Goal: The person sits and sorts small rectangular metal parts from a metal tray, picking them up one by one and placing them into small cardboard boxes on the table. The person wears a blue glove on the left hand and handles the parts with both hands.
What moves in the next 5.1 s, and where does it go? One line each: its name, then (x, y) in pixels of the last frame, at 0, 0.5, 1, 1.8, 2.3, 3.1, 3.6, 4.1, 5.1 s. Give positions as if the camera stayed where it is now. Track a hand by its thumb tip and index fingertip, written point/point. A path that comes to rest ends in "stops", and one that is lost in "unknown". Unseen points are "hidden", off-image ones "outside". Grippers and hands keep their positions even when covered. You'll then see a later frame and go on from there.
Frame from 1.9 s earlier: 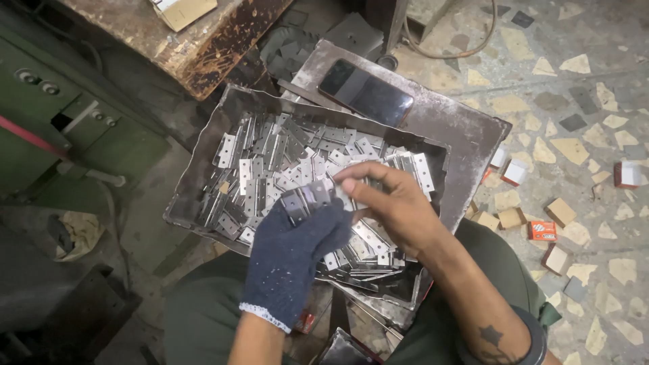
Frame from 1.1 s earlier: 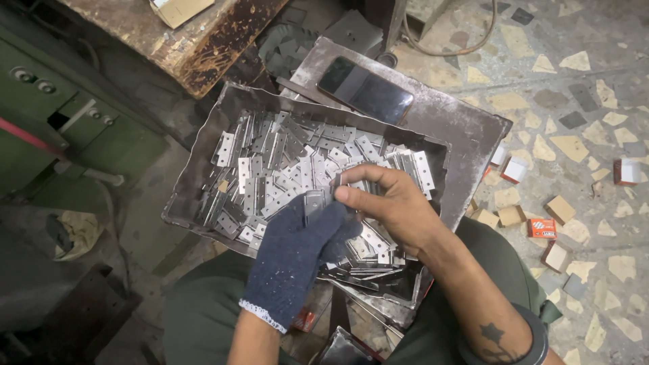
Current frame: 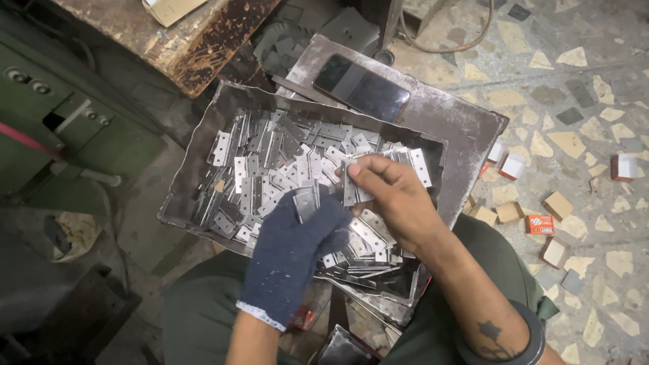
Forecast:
bunch of metal hinges: (333, 193) (330, 193) (335, 187) (320, 196) (329, 197) (342, 183) (326, 191) (327, 199) (327, 198)
left hand: (335, 204)/(338, 193) (326, 208)/(336, 207) (300, 221)/(315, 190) (303, 196)/(321, 195) (326, 207)/(337, 199) (301, 211)/(310, 180) (317, 203)/(317, 194) (333, 211)/(338, 200) (335, 210)/(336, 194)
right hand: (353, 170)/(344, 178) (348, 180)/(339, 184) (368, 158)/(360, 158) (345, 187)/(334, 182) (348, 186)/(339, 188) (366, 162)/(355, 164) (352, 184)/(345, 176) (338, 201)/(337, 191) (339, 196)/(337, 193)

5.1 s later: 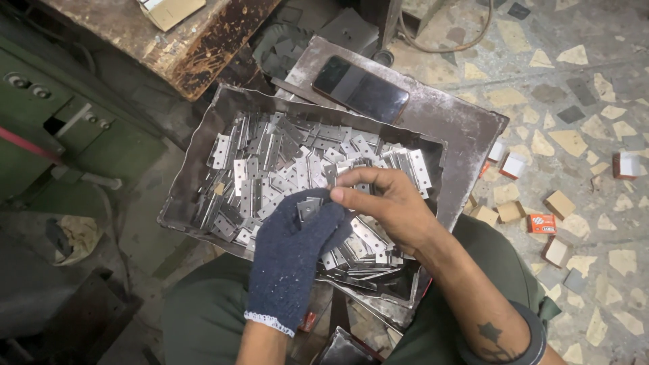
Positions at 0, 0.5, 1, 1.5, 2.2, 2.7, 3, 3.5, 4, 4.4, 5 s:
bunch of metal hinges: (324, 200) (325, 197) (325, 195) (325, 192) (333, 190) (323, 193) (324, 194) (323, 193) (339, 186) (332, 189) (339, 180)
left hand: (333, 211)/(334, 196) (325, 203)/(333, 196) (333, 208)/(333, 194) (332, 206)/(328, 194) (310, 206)/(316, 190) (310, 208)/(306, 189) (313, 203)/(322, 194) (325, 208)/(328, 191) (295, 217)/(298, 184) (302, 203)/(314, 202) (331, 217)/(324, 201)
right hand: (337, 198)/(334, 195) (336, 196)/(332, 193) (337, 196)/(331, 191) (338, 196)/(332, 190) (351, 172)/(337, 185) (347, 185)/(337, 175) (336, 202)/(327, 194) (333, 203)/(329, 192) (360, 168)/(348, 169) (347, 184)/(339, 170) (336, 199)/(329, 196)

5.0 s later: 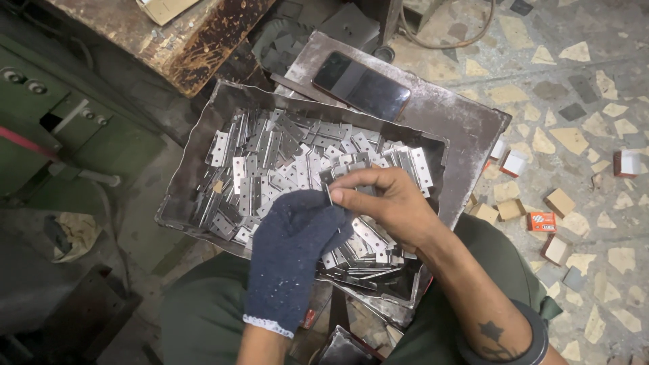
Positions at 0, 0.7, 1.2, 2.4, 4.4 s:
small open cardboard box: (168, 7) (168, 7) (168, 7) (168, 7) outside
bunch of metal hinges: (340, 178) (339, 177) (338, 185) (248, 161) hidden
left hand: (332, 216)/(325, 200) (332, 210)/(326, 195) (320, 203)/(324, 192) (228, 229)/(226, 216) (247, 38)/outside
right hand: (336, 198)/(330, 194) (337, 197)/(329, 191) (343, 190)/(332, 190) (249, 173)/(235, 138) (370, 183)/(366, 176)

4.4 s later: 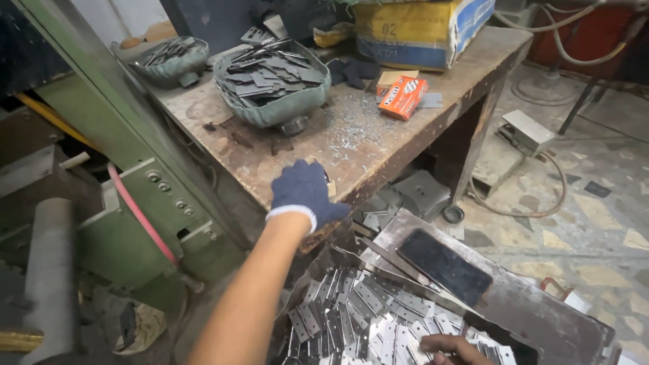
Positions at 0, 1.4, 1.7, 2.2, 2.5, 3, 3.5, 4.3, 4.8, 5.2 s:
small open cardboard box: (322, 185) outside outside stops
stack of shiny metal hinges: hidden (399, 364) (401, 361) outside outside outside outside outside outside outside
left hand: (345, 220)/(315, 185) (398, 361)/(406, 333) outside/(425, 351) outside outside outside outside outside outside outside
right hand: (437, 353)/(432, 342) (612, 334)/outside (464, 349)/(463, 320) outside/(424, 353) (433, 362)/(430, 351) (436, 363)/(429, 346) outside/(431, 343) (465, 345)/(468, 312) outside/(427, 349) (446, 352)/(432, 345)

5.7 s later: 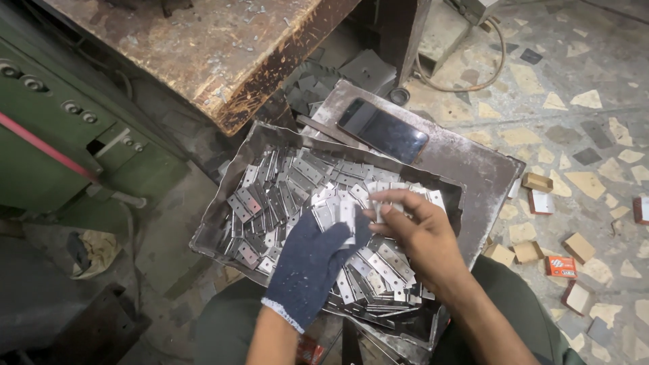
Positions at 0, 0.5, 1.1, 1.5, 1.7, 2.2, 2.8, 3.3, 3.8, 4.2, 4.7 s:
left hand: (350, 242)/(361, 220) (343, 224)/(356, 219) (356, 226)/(366, 216) (355, 242)/(359, 228) (355, 241)/(358, 226) (361, 230)/(366, 214) (353, 229)/(355, 212) (348, 222)/(353, 200) (364, 247)/(370, 226) (362, 228)/(364, 225) (338, 225)/(346, 202)
right hand: (386, 208)/(377, 190) (372, 223)/(370, 217) (370, 219)/(360, 213) (406, 194)/(393, 190) (387, 206)/(380, 186) (366, 226)/(363, 216) (379, 208)/(373, 212) (389, 203)/(393, 170) (373, 219)/(367, 216) (367, 222)/(361, 219) (400, 193)/(388, 187)

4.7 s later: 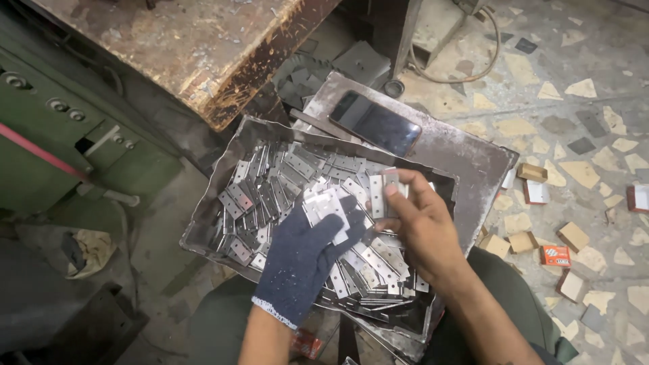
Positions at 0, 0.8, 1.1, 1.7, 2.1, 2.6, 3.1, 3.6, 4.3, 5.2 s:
left hand: (332, 218)/(340, 195) (351, 220)/(354, 209) (342, 221)/(348, 208) (346, 216)/(354, 215) (357, 229)/(361, 215) (348, 222)/(357, 212) (349, 233)/(357, 219) (353, 223)/(364, 211) (359, 229)/(360, 214) (336, 208)/(341, 198)
right hand: (395, 184)/(382, 179) (366, 215)/(355, 207) (368, 212)/(355, 205) (361, 224)/(356, 215) (359, 217)/(360, 212) (371, 203)/(359, 211) (374, 205)/(367, 186) (365, 213)/(358, 209) (365, 213)/(354, 214) (370, 208)/(369, 169)

